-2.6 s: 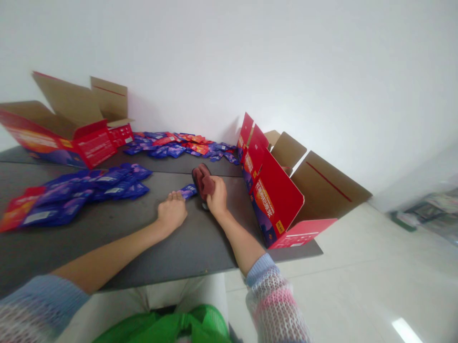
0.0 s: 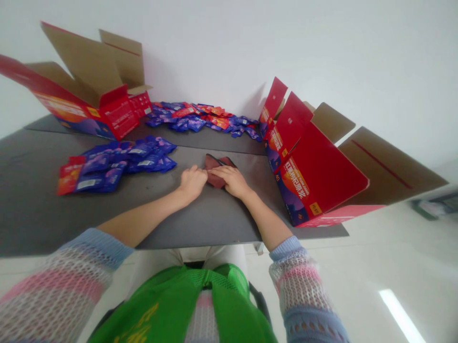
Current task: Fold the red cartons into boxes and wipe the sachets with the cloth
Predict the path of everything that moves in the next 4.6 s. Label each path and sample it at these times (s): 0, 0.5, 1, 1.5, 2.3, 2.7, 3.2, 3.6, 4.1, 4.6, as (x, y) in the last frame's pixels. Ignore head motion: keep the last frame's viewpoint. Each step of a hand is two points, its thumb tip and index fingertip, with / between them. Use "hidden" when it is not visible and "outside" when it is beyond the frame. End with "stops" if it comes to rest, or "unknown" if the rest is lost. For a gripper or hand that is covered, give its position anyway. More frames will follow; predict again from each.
brown cloth: (218, 171) (229, 162) (216, 170) (233, 165) (238, 161) (217, 171) (229, 166) (217, 169) (230, 163) (222, 164)
left hand: (201, 175)/(202, 177) (203, 177)/(204, 178) (199, 176)/(201, 179) (201, 178)/(203, 179) (201, 178)/(204, 178) (202, 177)/(204, 179) (203, 178)/(205, 178) (202, 178)/(205, 178) (205, 179)/(204, 177) (206, 168)/(206, 166)
right hand: (225, 179)/(209, 170) (237, 167)/(232, 151) (221, 181)/(210, 165) (239, 171)/(227, 161) (246, 165)/(237, 157) (225, 180)/(211, 175) (236, 175)/(225, 165) (226, 178)/(214, 171) (234, 173)/(225, 165) (228, 169)/(225, 154)

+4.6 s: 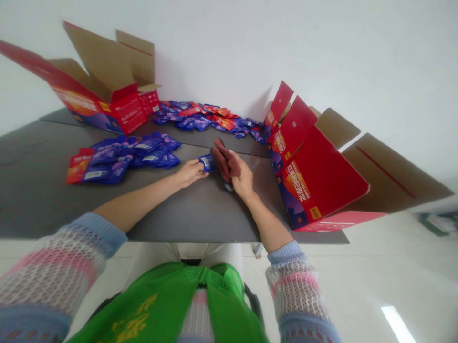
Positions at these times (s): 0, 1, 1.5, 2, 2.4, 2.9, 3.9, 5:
blue sachet: (207, 164) (212, 172) (209, 177) (212, 175) (210, 176) (208, 177) (211, 176) (211, 175)
left hand: (209, 167)/(208, 164) (209, 172)/(214, 172) (211, 176)/(215, 175) (209, 172)/(213, 170) (210, 173)/(214, 171) (208, 177)/(213, 172) (208, 175)/(216, 173) (208, 173)/(216, 173)
right hand: (230, 168)/(227, 153) (233, 168)/(226, 154) (226, 176)/(213, 166) (230, 171)/(224, 154) (228, 174)/(215, 164) (226, 174)/(214, 167) (226, 178)/(218, 165) (233, 176)/(221, 171)

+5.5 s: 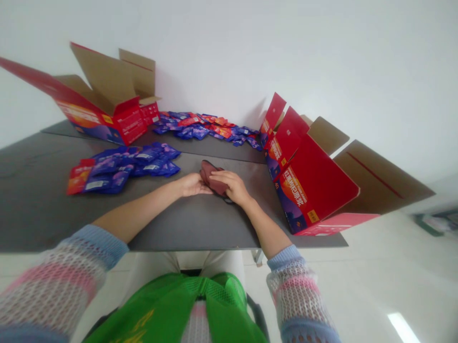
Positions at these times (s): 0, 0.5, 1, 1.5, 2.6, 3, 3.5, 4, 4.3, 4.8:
brown cloth: (215, 179) (229, 174) (217, 177) (228, 174) (228, 172) (217, 180) (230, 176) (220, 177) (231, 173) (214, 183)
left hand: (209, 182)/(216, 180) (209, 180)/(214, 181) (206, 182)/(215, 181) (208, 181)/(215, 181) (209, 180)/(214, 182) (208, 178)/(213, 180) (215, 185)/(215, 183) (214, 186)/(215, 184) stops
right hand: (226, 184)/(210, 177) (232, 181)/(220, 175) (226, 186)/(210, 180) (230, 181)/(219, 174) (231, 182)/(219, 173) (219, 187)/(208, 177) (229, 183)/(219, 175) (227, 186)/(212, 180) (231, 179)/(220, 175) (223, 184)/(213, 170)

